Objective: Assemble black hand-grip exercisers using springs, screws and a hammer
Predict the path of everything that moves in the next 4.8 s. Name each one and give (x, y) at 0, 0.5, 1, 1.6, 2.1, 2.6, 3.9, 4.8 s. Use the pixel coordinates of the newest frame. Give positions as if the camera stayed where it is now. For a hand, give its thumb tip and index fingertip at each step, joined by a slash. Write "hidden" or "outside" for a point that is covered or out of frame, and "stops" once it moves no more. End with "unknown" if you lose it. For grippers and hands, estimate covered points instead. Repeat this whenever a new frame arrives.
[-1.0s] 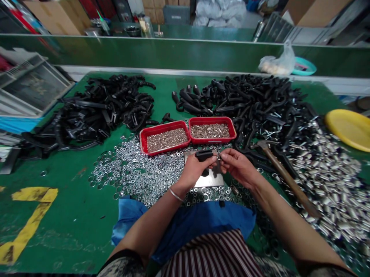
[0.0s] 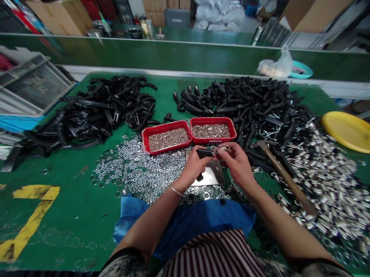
black lever grip handle: (205, 154) (217, 164) (202, 160) (208, 166) (209, 166) (203, 156) (202, 169) (211, 162)
steel coil spring: (222, 149) (217, 151) (196, 143) (203, 150) (206, 152) (196, 146) (201, 146) (205, 149)
left hand: (213, 157)/(205, 151) (230, 169)/(222, 164) (205, 142)/(208, 146) (212, 150)/(211, 153) (215, 153)/(213, 156) (207, 147)/(206, 150) (211, 148)/(209, 152) (213, 151)/(213, 153)
right hand: (220, 149)/(223, 147) (217, 150)/(216, 150) (236, 171)/(236, 171) (219, 158)/(216, 160) (217, 165)/(219, 161) (245, 146)/(243, 148) (217, 163)/(214, 159) (213, 162)/(213, 171)

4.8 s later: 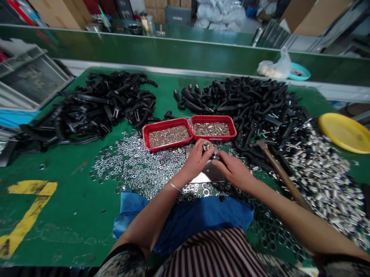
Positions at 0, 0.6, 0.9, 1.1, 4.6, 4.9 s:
black lever grip handle: (212, 159) (212, 173) (201, 165) (201, 165) (205, 167) (204, 166)
wooden-handled hammer: (282, 172) (282, 172) (282, 172) (282, 172) (288, 157) (252, 170)
steel coil spring: (206, 146) (214, 158) (215, 161) stops
left hand: (214, 148)/(214, 150) (213, 161)/(212, 162) (209, 135)/(211, 137) (204, 130)/(205, 132) (206, 157)/(204, 160) (213, 171)/(207, 151)
right hand: (214, 159)/(214, 169) (214, 171)/(213, 175) (244, 169)/(239, 170) (260, 162)/(254, 161) (279, 159)/(280, 156) (253, 173)/(244, 167)

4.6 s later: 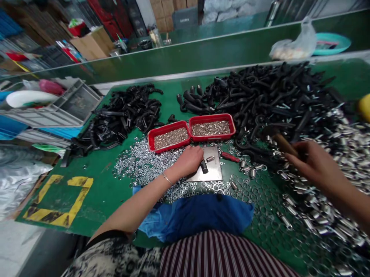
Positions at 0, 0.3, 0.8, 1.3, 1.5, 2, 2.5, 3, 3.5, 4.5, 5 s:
black lever grip handle: (201, 165) (200, 165) (200, 164) (200, 164) (205, 172) (207, 169) (212, 177) (218, 175) (218, 179) (211, 194) (198, 179)
black hooked grip handle: hidden hidden hidden hidden hidden hidden (195, 93) (205, 170) (205, 170) (205, 178) (193, 175)
wooden-handled hammer: (293, 153) (244, 168) (230, 160) (228, 161) (236, 162) (244, 166) stops
steel coil spring: (210, 158) (210, 158) (210, 158) (210, 158) (216, 167) (222, 170) (226, 168) (223, 153) (220, 154) (220, 174) (215, 168)
left hand: (202, 156)/(201, 159) (209, 170)/(203, 150) (207, 172)/(198, 146) (207, 173)/(198, 148) (213, 182)/(199, 155) (185, 112)/(189, 111) (196, 99)/(197, 95) (208, 154)/(211, 163) (210, 155)/(209, 162) (210, 186)/(211, 170) (207, 168)/(205, 160)
right hand: (281, 156)/(286, 152) (245, 172)/(240, 165) (225, 164)/(224, 161) (224, 164)/(224, 161) (219, 167)/(216, 159) (220, 173)/(214, 165) (221, 169)/(216, 167) (219, 156)/(221, 158) (215, 158)/(219, 160) (208, 175)/(205, 176) (207, 155)/(208, 152)

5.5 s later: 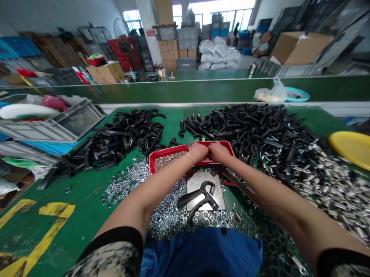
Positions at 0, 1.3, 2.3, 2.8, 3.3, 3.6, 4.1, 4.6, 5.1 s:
black lever grip handle: (201, 204) (201, 204) (208, 201) (199, 200) (201, 191) (201, 196) (201, 197) (201, 196) (200, 200)
black hooked grip handle: (193, 195) (198, 192) (202, 190) (210, 202) (213, 199) (213, 200) (213, 201) (213, 206) (211, 198)
wooden-handled hammer: (249, 192) (249, 192) (247, 197) (295, 190) (276, 191) stops
red-handled screwdriver: hidden hidden hidden (233, 190) (230, 170) (219, 172) (217, 173) (207, 181) (225, 173)
steel coil spring: (212, 189) (212, 189) (212, 189) (204, 182) (208, 180) (205, 179) stops
left hand: (204, 152)/(205, 155) (200, 185)/(198, 187) (206, 206)/(209, 194) (200, 192)/(199, 175) (206, 191)/(204, 183) (204, 192)/(199, 186) (203, 192)/(199, 186) (203, 193)/(199, 186) (203, 196)/(199, 185)
right hand: (208, 151)/(209, 152) (216, 183)/(218, 186) (238, 197)/(234, 188) (272, 169)/(272, 167) (228, 176)/(233, 173) (215, 171)/(217, 170) (213, 174)/(216, 172) (201, 182)/(206, 177) (221, 168)/(223, 172)

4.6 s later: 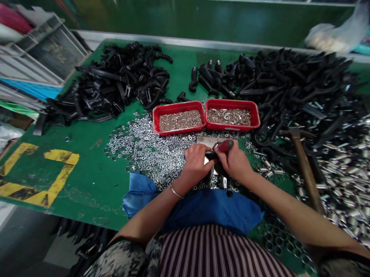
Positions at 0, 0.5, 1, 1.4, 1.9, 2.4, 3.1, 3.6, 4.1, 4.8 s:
black hooked grip handle: (223, 172) (222, 165) (222, 165) (222, 165) (222, 165) (222, 165) (221, 168) (222, 165) stops
wooden-handled hammer: (306, 168) (306, 168) (306, 168) (306, 168) (306, 168) (306, 168) (306, 168) (314, 169) (292, 168) (256, 167)
red-handled screwdriver: (224, 148) (250, 139) (247, 159) stops
left hand: (214, 159)/(211, 151) (215, 162)/(211, 150) (174, 120)/(174, 122) (175, 118)/(177, 118) (213, 152)/(211, 153) (214, 156)/(216, 153) (213, 154)/(211, 154) (212, 160)/(215, 155) (176, 120)/(174, 120) (181, 116)/(182, 116)
right hand: (216, 147)/(221, 143) (246, 133)/(243, 140) (196, 119)/(196, 122) (186, 116)/(185, 117) (215, 127)/(217, 128) (232, 154)/(233, 155) (216, 157)/(214, 158) (292, 160)/(295, 152) unknown

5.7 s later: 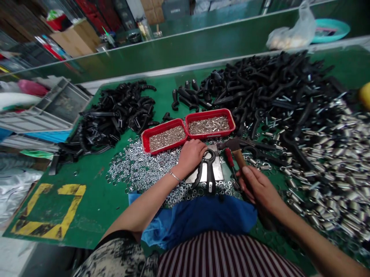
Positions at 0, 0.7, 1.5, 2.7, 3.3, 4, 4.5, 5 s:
black lever grip handle: (199, 172) (199, 172) (199, 174) (198, 165) (102, 196) (101, 206) stops
black hooked grip handle: (210, 172) (210, 172) (210, 172) (209, 173) (113, 199) (110, 203) stops
wooden-handled hammer: (243, 168) (241, 171) (244, 172) (230, 171) (242, 185) (243, 191) stops
steel coil spring: hidden hidden hidden hidden hidden hidden (235, 156) (216, 165)
left hand: (208, 148)/(205, 150) (208, 149)/(205, 151) (213, 150)/(209, 152) (204, 174)/(198, 173) (110, 197)/(109, 191) (149, 162)/(150, 159) (212, 166)/(213, 162) (215, 167)/(213, 164)
right hand: (243, 170)/(238, 175) (241, 171)/(236, 177) (241, 172)/(237, 178) (233, 172)/(239, 174) (246, 190)/(240, 177) (279, 149)/(280, 149) (237, 155)/(237, 153) (217, 160)/(220, 165)

